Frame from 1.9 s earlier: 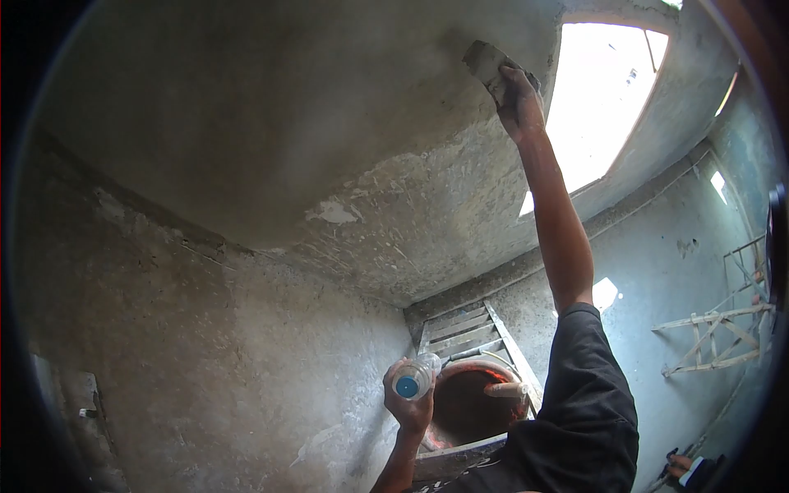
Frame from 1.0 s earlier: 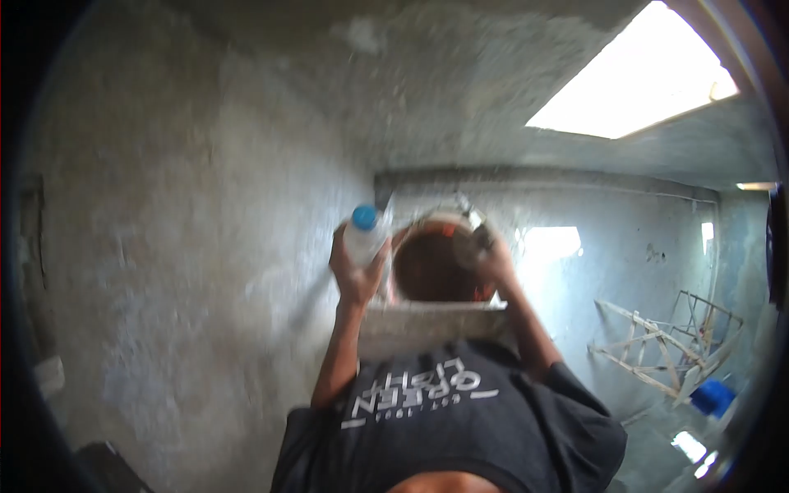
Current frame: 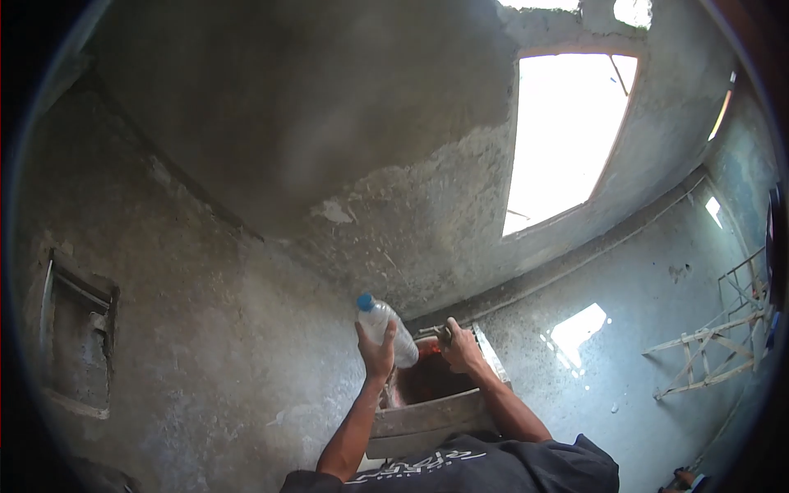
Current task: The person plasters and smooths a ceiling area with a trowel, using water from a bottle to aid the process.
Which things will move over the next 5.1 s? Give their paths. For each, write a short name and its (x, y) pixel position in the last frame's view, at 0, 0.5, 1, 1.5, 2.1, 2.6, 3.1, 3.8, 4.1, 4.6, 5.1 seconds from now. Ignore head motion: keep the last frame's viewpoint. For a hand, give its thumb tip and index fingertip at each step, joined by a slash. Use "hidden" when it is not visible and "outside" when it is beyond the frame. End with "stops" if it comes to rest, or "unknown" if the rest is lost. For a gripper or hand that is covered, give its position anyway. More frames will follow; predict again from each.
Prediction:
clear plastic bottle with blue cap: (387, 330) (399, 288) (423, 56) (417, 45) (410, 60) (419, 63) (405, 159) (409, 120) (422, 88) (414, 151) (393, 299)
folded cement-stained brown paper: (445, 334) (451, 330) (452, 335) (450, 333) (441, 333) (439, 335) (435, 337) (435, 336) (434, 334) (445, 330) (472, 282)
left hand: (392, 324)/(371, 313) (403, 257)/(401, 266) (436, 40)/(440, 45) (430, 30)/(434, 36) (427, 48)/(419, 34) (435, 54)/(416, 37) (426, 147)/(417, 155) (429, 102)/(423, 115) (436, 71)/(438, 86) (421, 137)/(403, 127) (400, 300)/(388, 290)
right hand: (440, 339)/(449, 329) (447, 332)/(456, 324) (452, 336)/(458, 324) (450, 339)/(457, 328) (440, 343)/(447, 332) (440, 343)/(445, 331) (435, 346)/(442, 331) (431, 350)/(439, 333) (432, 350)/(439, 332) (443, 331)/(450, 323) (479, 276)/(479, 269)

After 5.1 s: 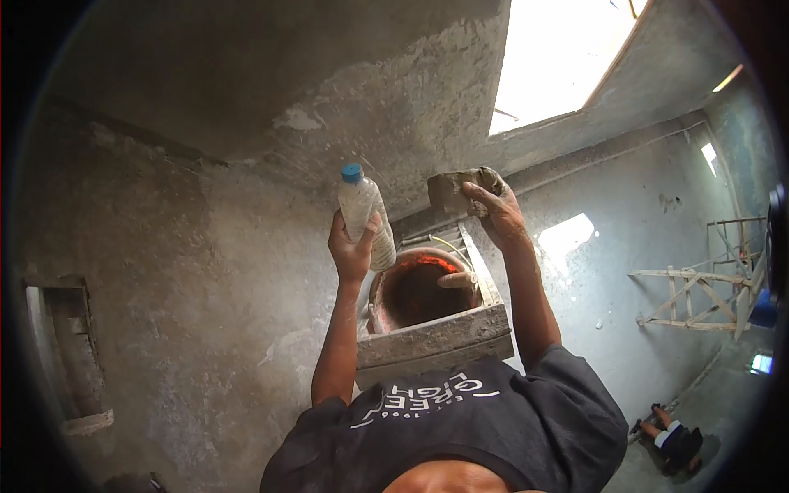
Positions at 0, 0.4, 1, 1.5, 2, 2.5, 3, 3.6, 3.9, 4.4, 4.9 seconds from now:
clear plastic bottle with blue cap: (366, 217) (373, 232) (368, 247) (382, 325) (417, 373) stops
folded cement-stained brown paper: (461, 192) (471, 205) (476, 226) (455, 239) (433, 250) (424, 252) (369, 262) (388, 279) (386, 282) (390, 267) (383, 264)
left hand: (376, 216)/(362, 204) (382, 231)/(369, 218) (373, 243)/(360, 226) (395, 331)/(380, 305) (426, 383)/(416, 343) (392, 362)/(392, 316) (362, 275)/(379, 265) (352, 273)/(365, 269) (346, 269)/(358, 266) (366, 280)/(358, 272) (392, 289)/(386, 283)
right hand: (469, 186)/(469, 176) (474, 202)/(474, 188) (486, 222)/(473, 215) (468, 236)/(456, 223) (442, 251)/(436, 235) (431, 256)/(428, 242) (392, 286)/(385, 269) (413, 252)/(407, 251) (415, 255)/(403, 254) (416, 253)/(417, 246) (392, 274)/(393, 270)

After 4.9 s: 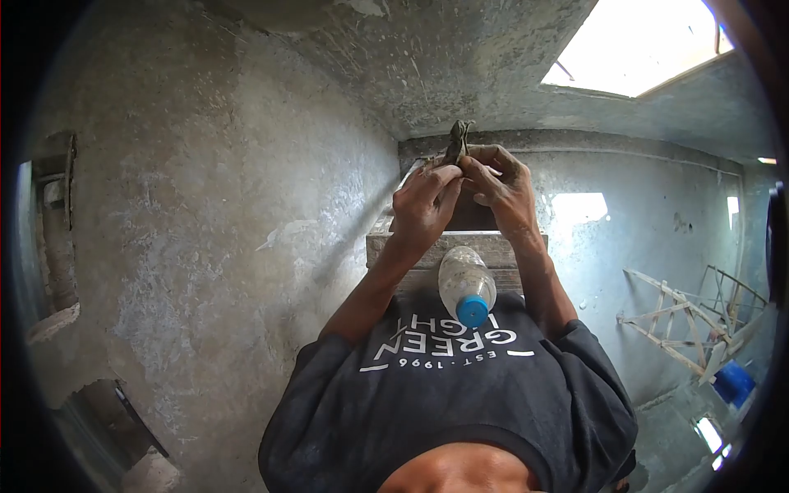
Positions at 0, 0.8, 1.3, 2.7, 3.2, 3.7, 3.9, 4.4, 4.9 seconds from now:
folded cement-stained brown paper: (457, 147) (450, 162) (442, 175) (450, 188) (455, 157) (448, 162) (445, 161) (439, 163) (455, 161)
left hand: (458, 178)/(455, 168) (386, 140)/(383, 129) (378, 136)/(377, 127) (414, 151)/(453, 167) (438, 154)/(440, 147) (428, 144)/(438, 147) (429, 140)/(436, 142) (426, 144)/(430, 139) (433, 150)/(437, 142)
right hand: (468, 159)/(464, 158) (515, 148)/(505, 146) (500, 149)/(483, 148) (454, 177)/(453, 158) (474, 147)/(469, 142) (459, 164)/(456, 156) (451, 174)/(447, 160) (465, 168)/(451, 157) (470, 163)/(458, 152)

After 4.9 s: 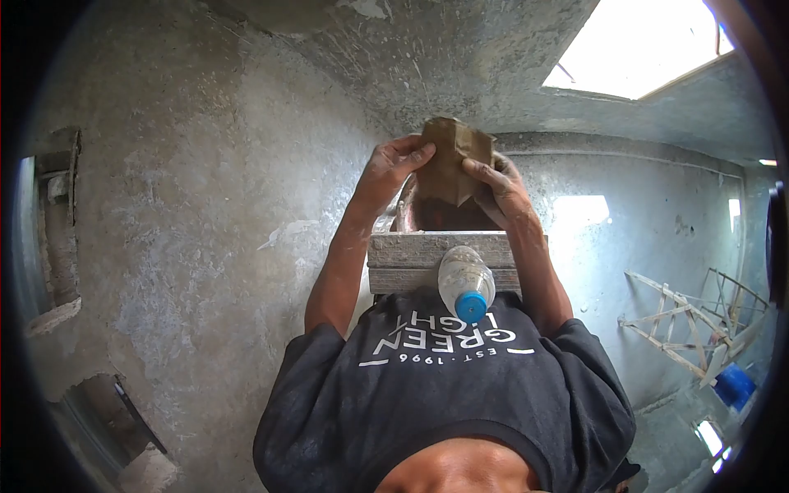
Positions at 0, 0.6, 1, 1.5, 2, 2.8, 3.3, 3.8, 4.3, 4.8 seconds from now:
clear plastic bottle with blue cap: (466, 282) (466, 282) (466, 282) (466, 282) (466, 282) (466, 282) (466, 282) (484, 158) hidden (508, 16)
folded cement-stained brown paper: (455, 160) (460, 153) (446, 146) (467, 157) (459, 161) (493, 156) (504, 168) (512, 166) stops
left hand: (433, 149)/(437, 142) (454, 157)/(447, 153) (450, 160)/(450, 155) (436, 164)/(448, 147) (437, 150)/(440, 140) (466, 182)/(457, 156) (445, 296)/(457, 230) (475, 164)/(477, 158) unknown
right hand: (469, 162)/(458, 152) (467, 165)/(473, 142) (457, 189)/(448, 145) (486, 151)/(474, 141) (480, 157)/(480, 145) (503, 149)/(488, 146) (512, 159)/(503, 158) (519, 157)/(509, 155) stops

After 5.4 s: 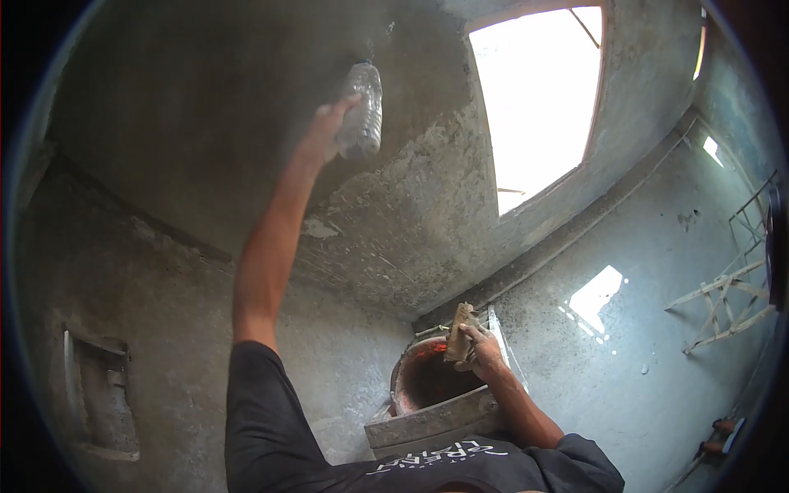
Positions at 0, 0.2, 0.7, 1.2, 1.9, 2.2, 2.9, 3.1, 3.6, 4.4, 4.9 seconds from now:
clear plastic bottle with blue cap: (360, 111) (369, 181) (361, 292) (340, 311) (341, 303) (348, 299) (341, 305) (340, 307) (337, 312) (345, 311) (351, 306)
folded cement-stained brown paper: (459, 333) (461, 326) (418, 60) (393, 76) (397, 44) (381, 120) (398, 80) (367, 81) (381, 80) (400, 75) (405, 97)
left hand: (358, 98)/(361, 104) (367, 179)/(365, 175) (374, 307)/(360, 293) (354, 325)/(341, 314) (354, 319)/(340, 308) (361, 316)/(347, 304) (354, 321)/(340, 311) (352, 323)/(338, 312) (349, 327)/(336, 318) (357, 327)/(345, 316) (363, 323)/(350, 311)
right hand: (463, 325)/(460, 321) (459, 317)/(464, 310) (413, 64)/(413, 50) (390, 82)/(386, 60) (396, 51)/(396, 28) (393, 118)/(381, 101) (396, 83)/(401, 61) (374, 83)/(371, 62) (388, 86)/(382, 64) (398, 85)/(394, 66) (403, 103)/(400, 85)

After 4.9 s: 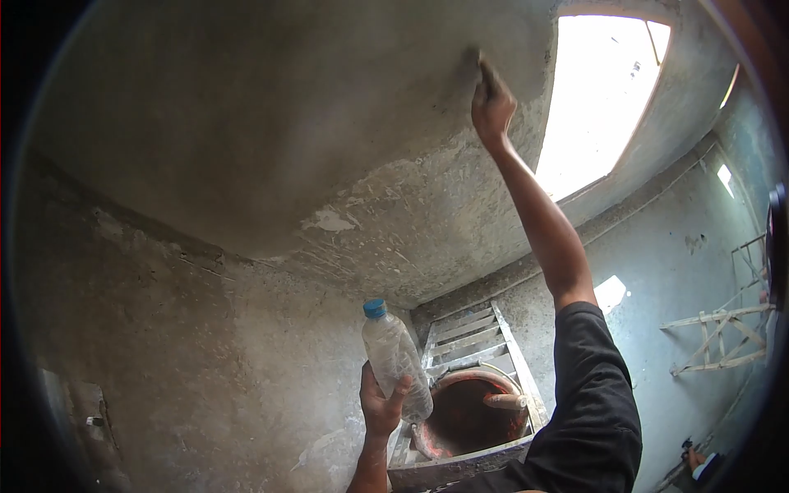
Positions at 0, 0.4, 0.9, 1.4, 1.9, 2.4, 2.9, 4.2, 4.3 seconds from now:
clear plastic bottle with blue cap: (397, 362) (398, 362) (400, 360) (405, 360) (421, 349) (457, 124) (473, 194) (387, 331) hidden
folded cement-stained brown paper: (485, 74) (424, 102) (431, 65) (435, 77) (476, 260) (509, 334) (524, 305) (507, 85) (481, 73)
left hand: (408, 378)/(388, 356) (410, 378)/(389, 357) (412, 376)/(390, 355) (417, 377)/(396, 354) (414, 348)/(414, 335) (469, 111)/(473, 130) (485, 198)/(468, 182) (395, 347)/(377, 315) unknown
right hand: (480, 82)/(480, 58) (436, 104)/(421, 83) (440, 71)/(432, 44) (439, 85)/(432, 63) (478, 246)/(466, 246) (508, 329)/(506, 322) (520, 304)/(521, 295) (496, 88)/(514, 67) (480, 77)/(498, 58)

